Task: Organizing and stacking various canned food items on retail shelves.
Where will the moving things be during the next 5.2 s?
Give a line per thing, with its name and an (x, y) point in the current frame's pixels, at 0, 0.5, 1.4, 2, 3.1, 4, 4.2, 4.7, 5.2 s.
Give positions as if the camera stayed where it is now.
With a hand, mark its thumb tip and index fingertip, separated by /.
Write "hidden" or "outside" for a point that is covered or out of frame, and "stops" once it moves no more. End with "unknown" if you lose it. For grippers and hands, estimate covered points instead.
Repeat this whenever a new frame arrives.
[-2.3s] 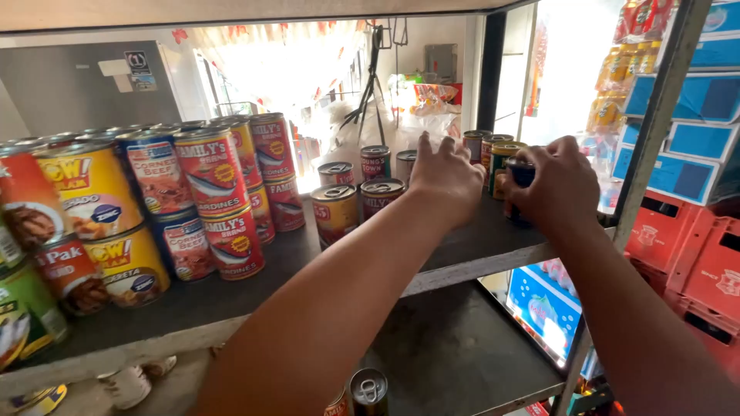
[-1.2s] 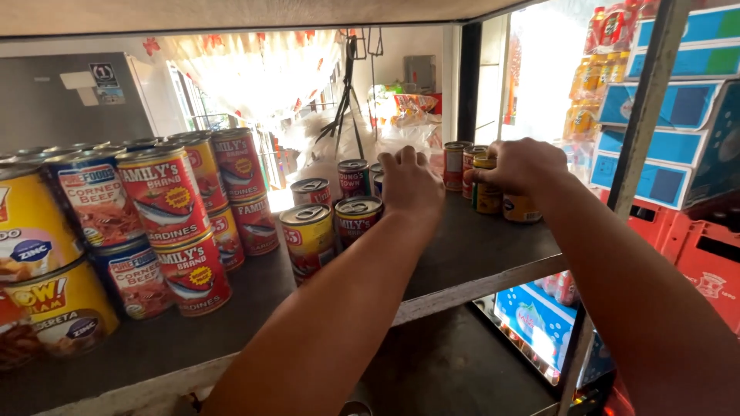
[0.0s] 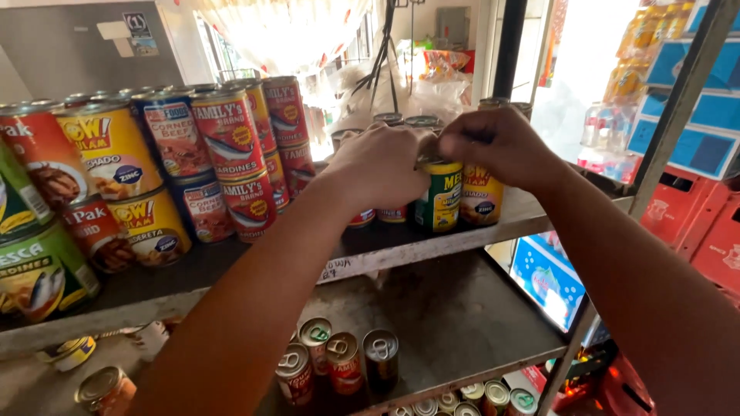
yellow Wow Ulam can: (481, 193) (476, 174) (463, 191) (476, 142) stops
green Mega sardines can: (438, 195) (426, 175) (436, 140) stops
red Family's sardines can: (503, 116) (503, 116) (503, 116) (507, 127) (539, 119) (311, 159) (281, 177) (198, 174) (190, 164)
red Family's sardines can: (482, 111) (482, 111) (482, 111) hidden (579, 138) (402, 159) (386, 174) (344, 162) (347, 155)
left hand: (420, 180)/(427, 146) (421, 174)/(429, 138) (494, 184)/(488, 154) (479, 189)/(477, 173) (515, 102)/(495, 66) (352, 190)/(322, 128) (343, 205)/(290, 145) (312, 194)/(258, 131) (284, 193)/(254, 122)
right hand: (443, 167)/(442, 156) (468, 184)/(478, 138) (520, 111)/(528, 87) (467, 124)/(473, 84) (527, 133)/(519, 94) (345, 117)/(346, 91) (327, 125)/(336, 115) (338, 86)/(336, 99) (341, 187)/(395, 109)

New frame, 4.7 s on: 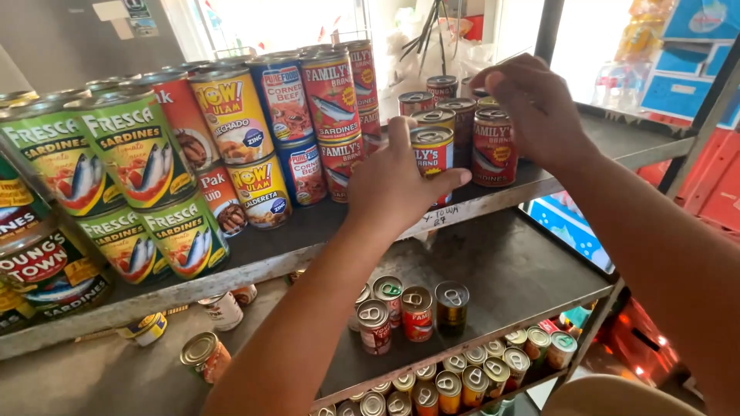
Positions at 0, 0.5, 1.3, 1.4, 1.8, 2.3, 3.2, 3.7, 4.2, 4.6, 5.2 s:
red Family's sardines can: (430, 165) (416, 158) (426, 164) (427, 168) (426, 161) (431, 152) (419, 133) (427, 139) (435, 141) stops
red Family's sardines can: (495, 148) (477, 141) (420, 82) (421, 87) (420, 85) (431, 87) (418, 77) (423, 85) stops
yellow and red 555 can: (434, 120) (434, 120) (434, 120) (434, 120) (434, 120) (434, 120) (434, 120) (434, 120) (459, 142) (478, 138) (496, 139)
red Family's sardines can: (458, 129) (458, 129) (458, 129) (458, 129) (458, 129) (458, 129) (458, 129) (458, 129) (458, 129) (505, 122) (504, 116)
left hand: (469, 176)/(404, 124) (436, 176)/(396, 116) (450, 170)/(399, 135) (450, 177)/(397, 140) (445, 174)/(394, 146) (437, 170)/(431, 174) (440, 159)/(434, 156) (441, 164)/(433, 164) (482, 170)/(437, 149) (491, 162)/(458, 147) (516, 164)/(467, 133)
right hand: (489, 84)/(475, 94) (461, 168)/(510, 98) (416, 118)/(446, 41) (419, 121)/(454, 40) (425, 140)/(434, 73) (436, 139)/(438, 82) (425, 117)/(423, 75) (485, 89)/(470, 78) (519, 129)/(496, 101) (535, 122)/(506, 97) (514, 120)/(493, 97)

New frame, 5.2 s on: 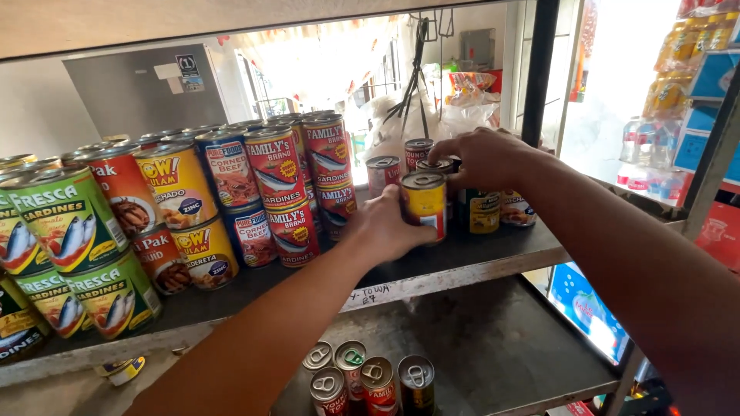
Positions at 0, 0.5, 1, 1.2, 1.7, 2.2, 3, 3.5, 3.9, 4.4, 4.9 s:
green Mega sardines can: (482, 208) (482, 208) (525, 213) (537, 214) (585, 187) stops
yellow and red 555 can: (424, 208) (408, 211) (410, 208) (414, 206) (425, 188) (443, 180) stops
red Family's sardines can: (439, 185) (449, 204) (483, 201) (496, 201) (515, 187) stops
blue corned beef can: hidden hidden (466, 185) (466, 185) (466, 185) (484, 178) (464, 205) (490, 198) stops
red Family's sardines can: (379, 387) (379, 387) (379, 387) (379, 387) (379, 387) (379, 387) (379, 387) (386, 387) (392, 387) (388, 400) (405, 353)
left hand: (436, 237)/(398, 200) (425, 242)/(390, 214) (427, 232)/(386, 213) (432, 230)/(392, 213) (421, 212)/(405, 208) (436, 231)/(432, 230) (425, 221)/(412, 221) (361, 373)/(355, 369) outside/(354, 393) outside outside
right hand: (446, 190)/(429, 165) (454, 198)/(455, 178) (492, 194)/(467, 173) (497, 194)/(474, 175) (480, 183)/(470, 149) (487, 171)/(479, 149) (485, 182)/(483, 172) unknown

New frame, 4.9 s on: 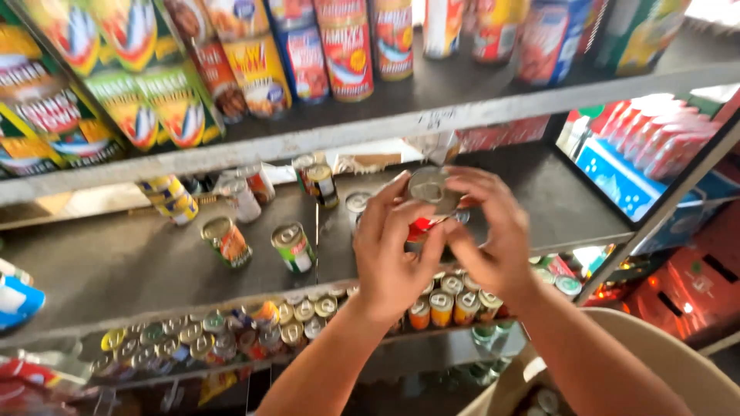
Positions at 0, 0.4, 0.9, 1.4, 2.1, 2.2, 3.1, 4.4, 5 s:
red Family's sardines can: (558, 42) (558, 42) (558, 42) (557, 36) outside outside outside outside outside
red Family's sardines can: (428, 208) (492, 55) (477, 49) (471, 58) (463, 71) (462, 72) (397, 84) (384, 67) (354, 96)
left hand: (440, 223)/(422, 202) (518, 46)/(480, 3) (503, 21)/outside (495, 33)/(464, 3) (481, 51)/outside (477, 56)/outside (408, 57)/outside (394, 42)/(381, 41) (338, 266)/(321, 244)
right hand: (449, 222)/(450, 182) (545, 24)/outside outside (549, 17)/outside outside outside (396, 30)/outside (416, 19)/outside (386, 261)/(382, 242)

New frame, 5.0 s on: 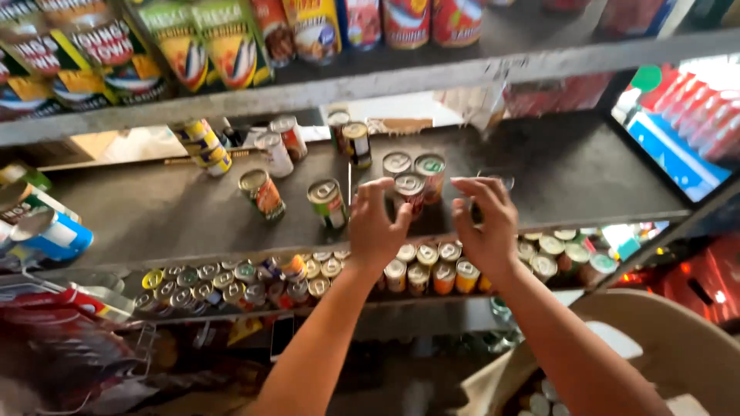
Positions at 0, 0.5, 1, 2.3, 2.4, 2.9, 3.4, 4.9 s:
red Young's Town sardines can: (409, 195) (428, 201) (415, 220) (380, 214) (378, 210) (385, 203) (385, 206) (408, 235)
red Young's Town sardines can: (340, 127) (340, 127) (340, 127) (340, 127) (340, 127) (340, 127) (346, 155) (394, 296)
black and yellow can: (357, 144) (357, 144) (357, 144) (351, 155) (358, 153) (389, 147) stops
left hand: (406, 206)/(390, 182) (410, 227)/(403, 204) (347, 227)/(321, 201) (356, 177)/(333, 150) (359, 172)/(346, 152) (351, 146)/(327, 119) (357, 154)/(342, 141) (403, 314)/(393, 255)
right hand: (462, 201)/(460, 180) (427, 237)/(437, 197) (401, 243)/(427, 216) (363, 241)/(385, 204) (364, 237)/(383, 204) (371, 231)/(391, 198) (370, 233)/(391, 205) (381, 268)/(400, 223)

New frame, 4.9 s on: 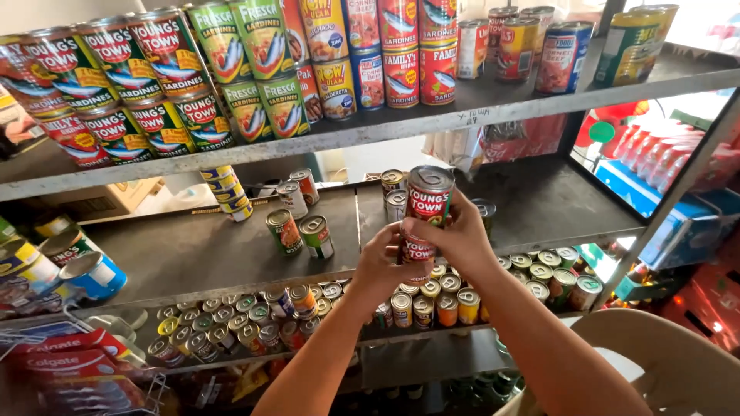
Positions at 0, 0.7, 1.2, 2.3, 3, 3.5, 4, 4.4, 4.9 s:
blue corned beef can: (562, 58) (562, 58) (562, 58) (562, 58) (562, 58) (562, 58) (545, 50) (532, 43) (535, 42)
red Young's Town sardines can: (428, 199) (469, 91) outside outside outside (364, 10) stops
red Young's Town sardines can: (419, 254) (452, 165) (475, 93) (436, 64) (369, 74) (364, 76) (366, 82) stops
left hand: (427, 264)/(413, 226) (473, 175)/(447, 130) (501, 87)/(474, 51) (461, 60)/(431, 33) (384, 70)/(357, 39) (379, 63)/(355, 30) (508, 43)/(519, 13) (520, 21)/outside (520, 20)/(515, 11)
right hand: (412, 220)/(421, 192) (476, 123)/(461, 86) outside (439, 32)/outside (381, 42)/outside (386, 64)/(392, 27) (527, 11)/outside (535, 35)/outside (539, 35)/outside

